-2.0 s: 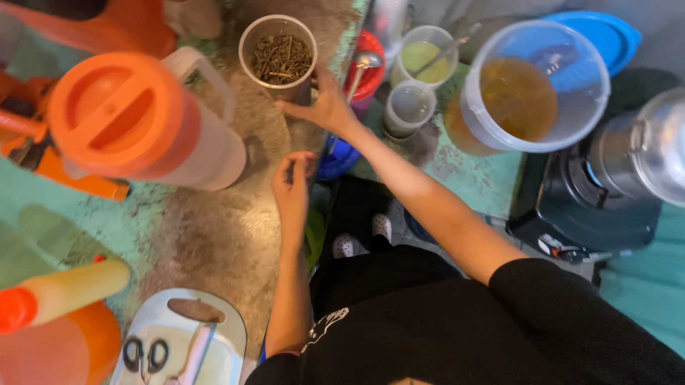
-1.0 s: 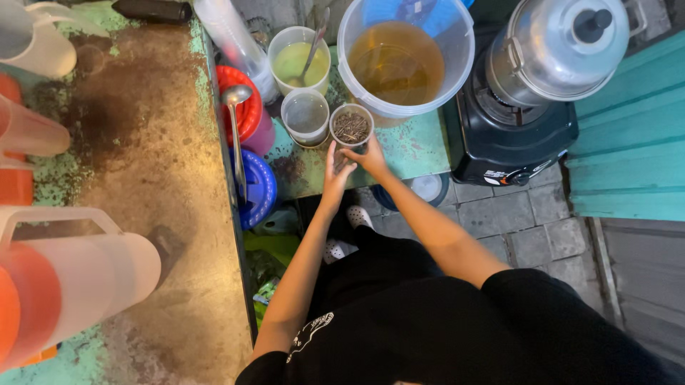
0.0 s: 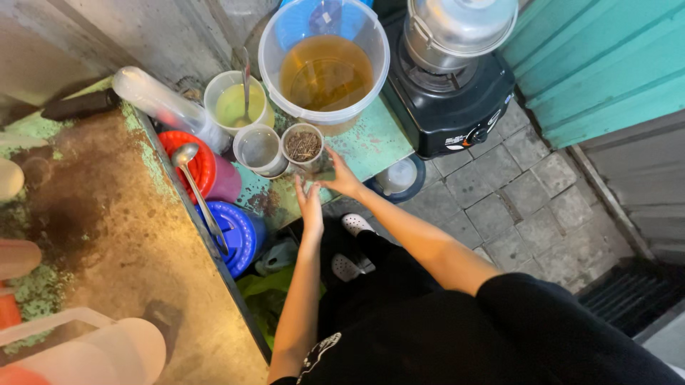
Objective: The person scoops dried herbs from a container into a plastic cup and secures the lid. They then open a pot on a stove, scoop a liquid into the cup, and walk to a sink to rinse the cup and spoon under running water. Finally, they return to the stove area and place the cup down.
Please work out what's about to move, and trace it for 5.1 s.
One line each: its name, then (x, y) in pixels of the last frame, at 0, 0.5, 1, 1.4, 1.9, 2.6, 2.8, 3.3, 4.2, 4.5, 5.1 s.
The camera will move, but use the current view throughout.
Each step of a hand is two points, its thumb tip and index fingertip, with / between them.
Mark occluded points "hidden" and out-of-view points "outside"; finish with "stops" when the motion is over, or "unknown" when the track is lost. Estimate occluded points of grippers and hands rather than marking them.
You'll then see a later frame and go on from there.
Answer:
domed metal pot lid with black knob: (463, 16) (463, 16) outside outside (572, 25) (540, 44) (556, 34) (512, 89) (407, 104) stops
left hand: (316, 184)/(297, 173) (360, 181)/(348, 172) (406, 102)/(402, 91) (426, 93)/(426, 90) (430, 97)/(431, 96) (430, 105)/(430, 104) (432, 107)/(431, 107) (395, 126)/(395, 126) (382, 125)/(381, 117) (387, 127)/(385, 116) (292, 130)/(307, 133)
right hand: (317, 185)/(326, 144) (428, 125)/(422, 124) outside outside (607, 36)/(596, 33) (578, 51)/(569, 51) (596, 41)/(587, 38) (520, 106)/(518, 88) (390, 125)/(387, 109) (394, 125)/(389, 106) (250, 65)/(241, 53)

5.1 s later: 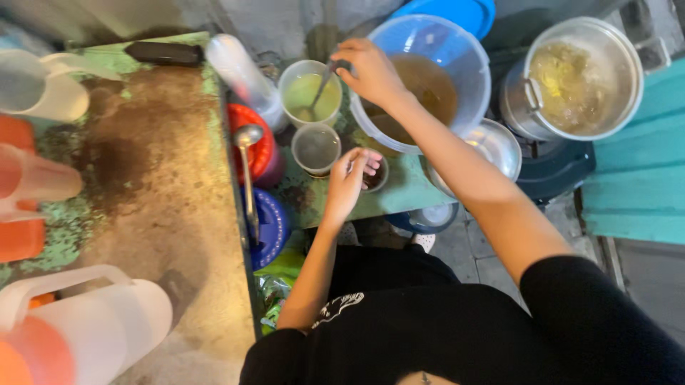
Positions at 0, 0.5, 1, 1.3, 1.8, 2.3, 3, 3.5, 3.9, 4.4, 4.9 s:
long-handled metal spoon: (322, 89) (305, 86) (308, 78) (313, 83) (319, 64) (470, 71) (612, 94) (604, 102) (609, 106) (638, 95) (614, 95)
left hand: (366, 154)/(378, 160) (333, 162)/(347, 167) (334, 161)/(348, 165) (329, 157)/(342, 160) (325, 153)/(339, 156) (373, 149)/(385, 156) (511, 173)/(513, 182) (513, 169)/(518, 179) (515, 162)/(519, 171) (508, 162)/(514, 170) (500, 163)/(507, 171)
right hand: (346, 71)/(342, 56) (312, 71)/(313, 65) (344, 100)/(318, 86) (351, 106)/(330, 94) (355, 81)/(344, 70) (537, 114)/(526, 100) (621, 122)/(623, 112) (646, 108)/(642, 104) (671, 111)/(665, 105) outside (638, 112)/(634, 105)

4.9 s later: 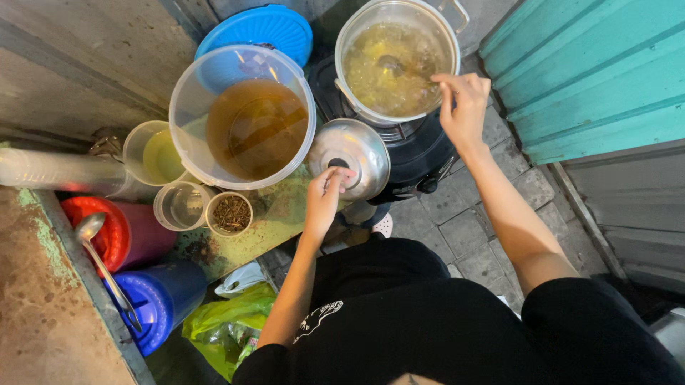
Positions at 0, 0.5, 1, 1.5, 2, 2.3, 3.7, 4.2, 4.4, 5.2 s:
domed metal pot lid with black knob: (349, 159) (349, 159) (349, 159) (349, 159) (349, 159) (349, 159) (347, 159) (349, 157) (349, 158) (423, 107)
long-handled metal spoon: (417, 74) (425, 82) (436, 65) (480, 75) (232, 72) (126, 147) (171, 132) stops
left hand: (340, 172)/(353, 176) (336, 172)/(349, 176) (329, 176)/(342, 177) (295, 188)/(310, 187) (92, 239)/(115, 226) (91, 254)/(114, 241) (336, 189)/(339, 176) (343, 185)/(340, 168) (344, 178)/(336, 161) (429, 101)/(424, 79)
right hand: (443, 84)/(435, 79) (458, 69)/(453, 65) (466, 117)/(456, 111) (524, 102)/(525, 91) (283, 72)/(280, 66) (116, 136)/(113, 135) (422, 188)/(433, 178) (423, 193)/(437, 178) (424, 193)/(431, 185) (461, 174)/(462, 170)

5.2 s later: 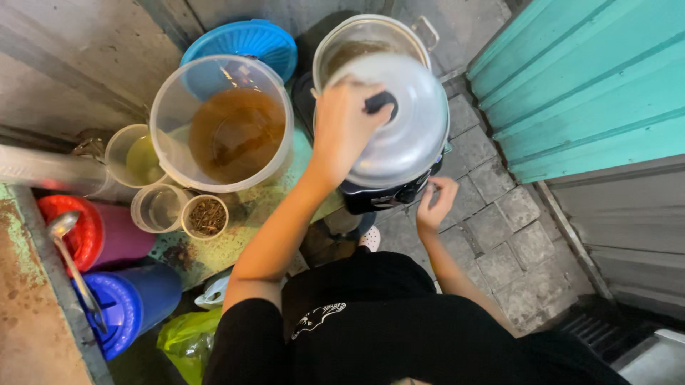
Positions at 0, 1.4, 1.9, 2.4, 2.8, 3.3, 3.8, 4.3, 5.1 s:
domed metal pot lid with black knob: (385, 118) (377, 63) stops
long-handled metal spoon: (152, 137) (152, 137) (152, 137) (152, 137) (158, 133) (142, 125) (94, 106) (281, 146) (630, 129)
medium translucent plastic tub: (136, 156) (136, 156) (145, 152) (167, 146) (174, 143) (161, 136) (129, 123) (302, 176) (576, 149)
left hand: (387, 111)/(383, 90) (132, 158)/(139, 155) (162, 219)/(141, 214) (162, 227)/(146, 221) (154, 227)/(131, 219) (148, 217)/(147, 217) (121, 215)/(122, 211) (316, 251)/(308, 247) (576, 100)/(569, 98)
right hand: (431, 185)/(431, 181) (275, 150)/(261, 155) (141, 151)/(154, 138) (186, 151)/(182, 148) (200, 157)/(198, 148) (191, 154)/(189, 143) (172, 150)/(168, 142) (337, 214)/(332, 178) (595, 176)/(586, 159)

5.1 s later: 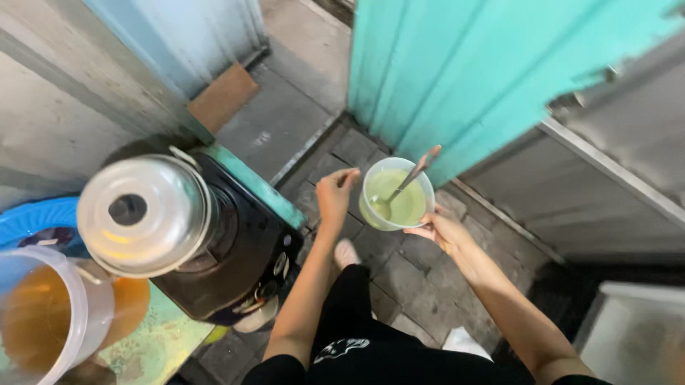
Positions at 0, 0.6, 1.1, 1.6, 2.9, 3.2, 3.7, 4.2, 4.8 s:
long-handled metal spoon: (409, 179) outside outside outside outside outside outside outside (606, 2)
medium translucent plastic tub: (396, 196) outside outside outside outside outside outside outside outside
left hand: (353, 169)/(351, 167) (318, 2)/outside outside outside outside outside outside (624, 23)/(619, 32) (598, 26)/(594, 31)
right hand: (420, 216)/(411, 199) (370, 52)/(364, 42) outside outside outside outside (678, 3)/(682, 7) (635, 27)/(641, 31) outside/(640, 2)

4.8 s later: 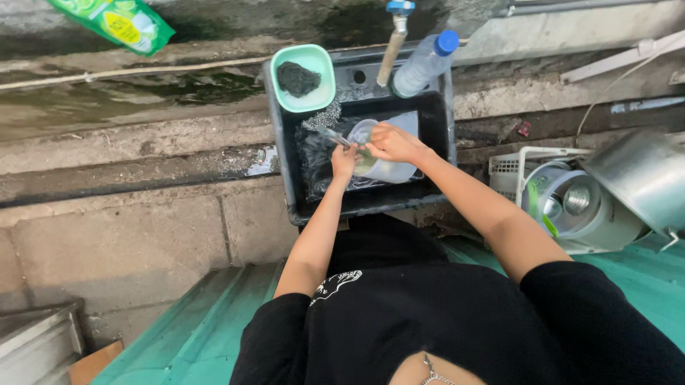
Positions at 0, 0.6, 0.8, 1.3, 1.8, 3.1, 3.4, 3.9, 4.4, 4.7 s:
long-handled metal spoon: (340, 140) (345, 151) (351, 150) (332, 155) (329, 170) (331, 168) (346, 149) (368, 125) (373, 105) (398, 103)
medium translucent plastic tub: (383, 153) (410, 161) (415, 163) (374, 153) (392, 153) stops
steel wool scourer: (323, 117) (323, 117) (323, 117) (323, 117) (310, 132) (355, 77) stops
left hand: (356, 141)/(356, 142) (350, 142)/(356, 140) (347, 142)/(354, 142) (326, 149)/(333, 146) (326, 164)/(335, 160) (324, 163)/(334, 159) (334, 139)/(342, 138) (376, 107)/(380, 112) (383, 107)/(388, 98) (381, 110)/(378, 103)
right hand: (368, 149)/(378, 147) (368, 149)/(385, 149) (371, 150)/(388, 149) (396, 152)/(402, 162) (328, 140)/(329, 142) (384, 108)/(380, 103) (397, 22)/(397, 4) (396, 29)/(391, 16) (389, 94)/(387, 87) (433, 102)/(428, 96)

